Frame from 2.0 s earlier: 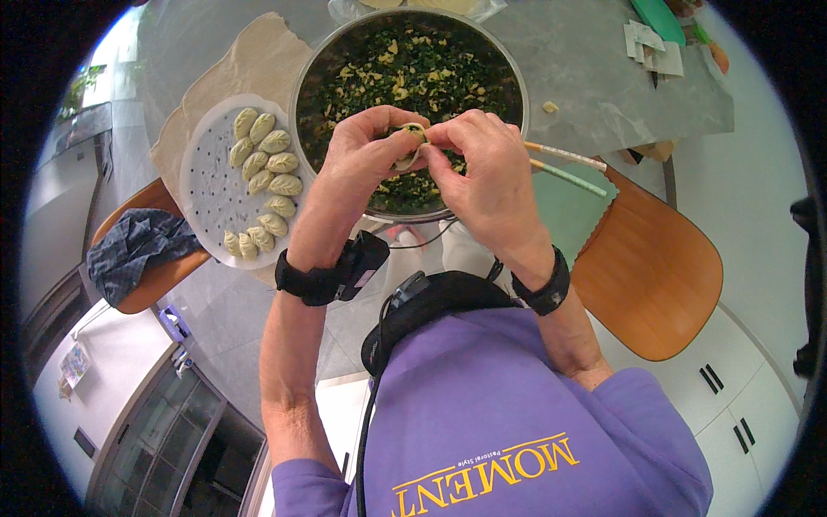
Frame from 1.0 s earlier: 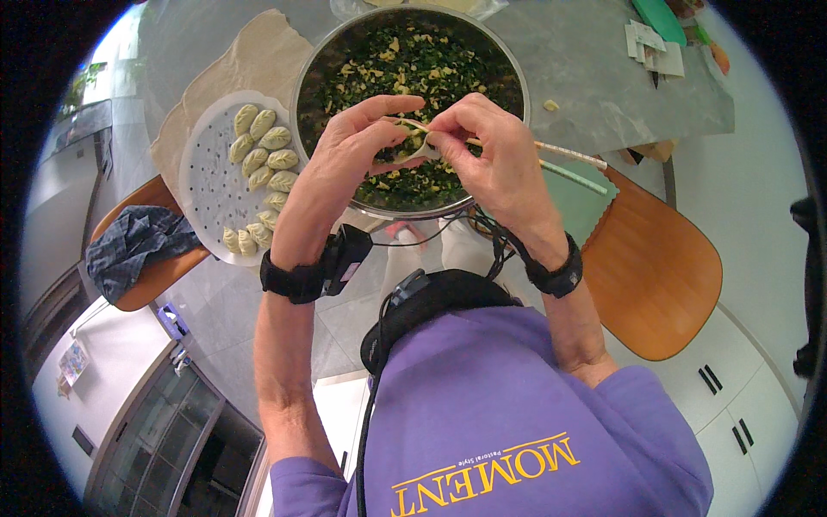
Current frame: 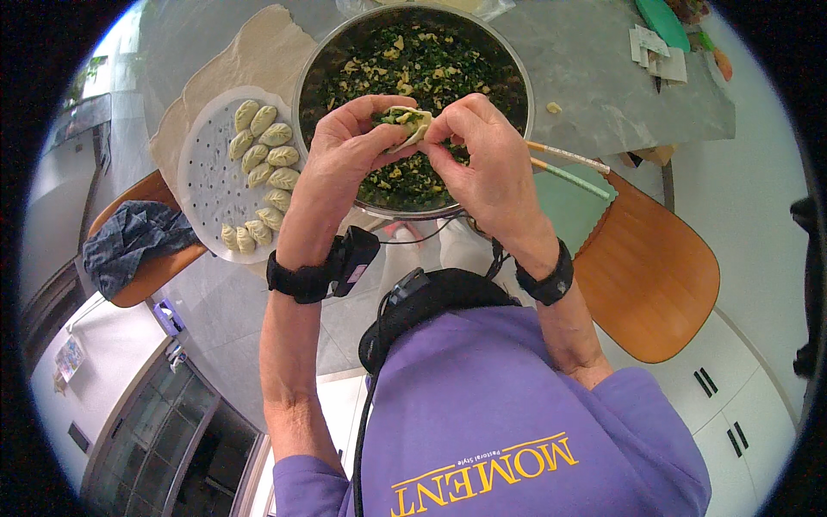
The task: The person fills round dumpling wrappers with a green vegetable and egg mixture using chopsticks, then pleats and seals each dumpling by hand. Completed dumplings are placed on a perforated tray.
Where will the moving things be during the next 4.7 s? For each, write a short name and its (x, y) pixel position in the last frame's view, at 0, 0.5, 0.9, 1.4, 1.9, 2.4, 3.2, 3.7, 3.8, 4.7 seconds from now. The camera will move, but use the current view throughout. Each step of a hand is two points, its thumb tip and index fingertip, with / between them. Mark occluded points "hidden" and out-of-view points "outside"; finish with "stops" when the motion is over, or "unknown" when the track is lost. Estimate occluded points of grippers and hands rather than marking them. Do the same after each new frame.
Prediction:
dumpling with green filling: (404, 128) (396, 129) (401, 131) (410, 140) (407, 130) (409, 137) (408, 130) (437, 135) stops
left hand: (402, 124)/(414, 105) (389, 123)/(400, 103) (398, 125)/(415, 108) (407, 138)/(417, 121) (408, 118)/(420, 106) (409, 126)/(419, 111) (397, 122)/(420, 112) (390, 143)/(389, 130) (378, 150)/(382, 135) (401, 151)/(400, 139)
right hand: (430, 146)/(438, 136) (440, 142)/(437, 123) (428, 135)/(430, 125) (425, 139)/(436, 129) (431, 131)/(435, 129) (427, 141)/(429, 127) (428, 136)/(426, 124) (455, 139)/(450, 128) (456, 142)/(453, 133) (457, 143)/(462, 131)

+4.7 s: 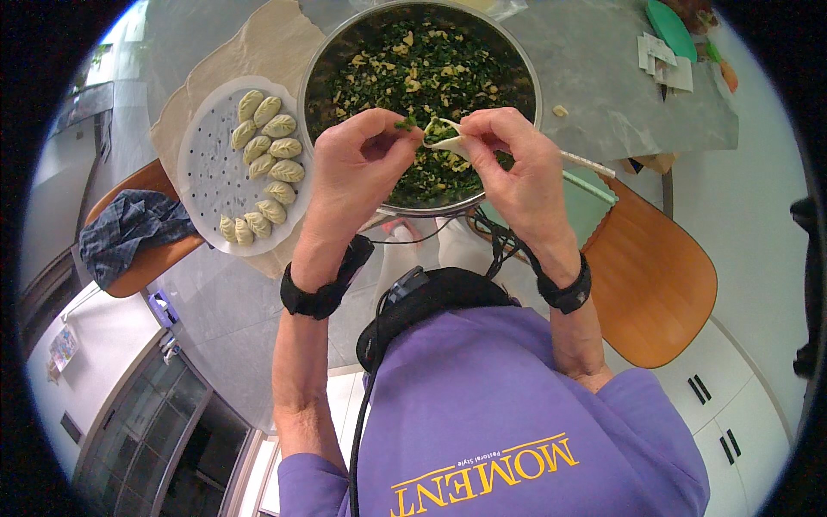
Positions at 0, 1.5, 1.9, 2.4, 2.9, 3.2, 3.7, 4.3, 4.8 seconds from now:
left hand: (407, 147)/(406, 135) (389, 163)/(392, 145) (410, 153)/(393, 162) (402, 140)/(417, 106) (429, 128)/(431, 125) (430, 127)/(438, 113) (432, 128)/(447, 129) (431, 135)/(446, 130) (428, 125)/(446, 116)
right hand: (465, 141)/(470, 129) (473, 147)/(479, 136) (485, 141)/(485, 133) (480, 142)/(481, 132) (469, 146)/(469, 135) (467, 144)/(465, 135) (457, 144)/(461, 134) (454, 144)/(456, 137) (455, 145)/(454, 136)

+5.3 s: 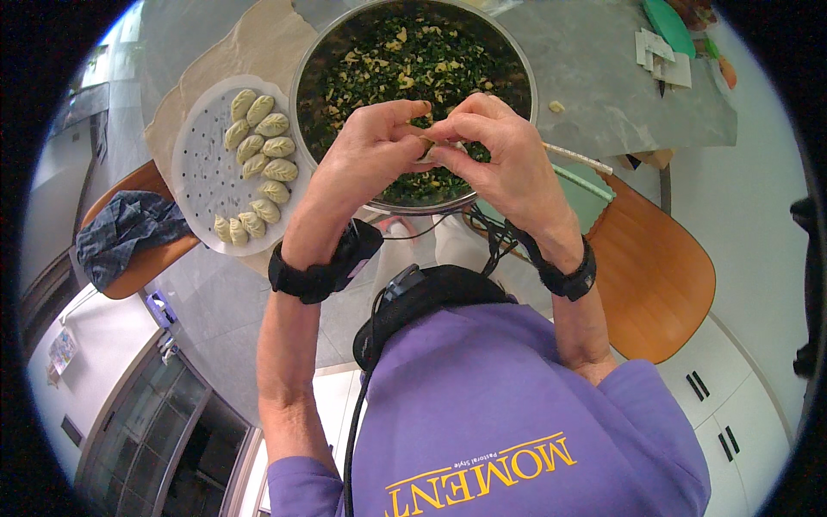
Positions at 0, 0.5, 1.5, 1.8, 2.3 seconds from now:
dumpling with green filling: (426, 147) (434, 133) (432, 132) (444, 130) (432, 132)
left hand: (420, 134)/(431, 115) (414, 118)/(437, 114) (416, 121)/(434, 114) (393, 119)/(412, 111) (423, 120)/(447, 121)
right hand: (438, 152)/(437, 138) (445, 133)/(451, 128) (445, 130)/(449, 124) (455, 129)/(461, 123) (446, 131)/(452, 126)

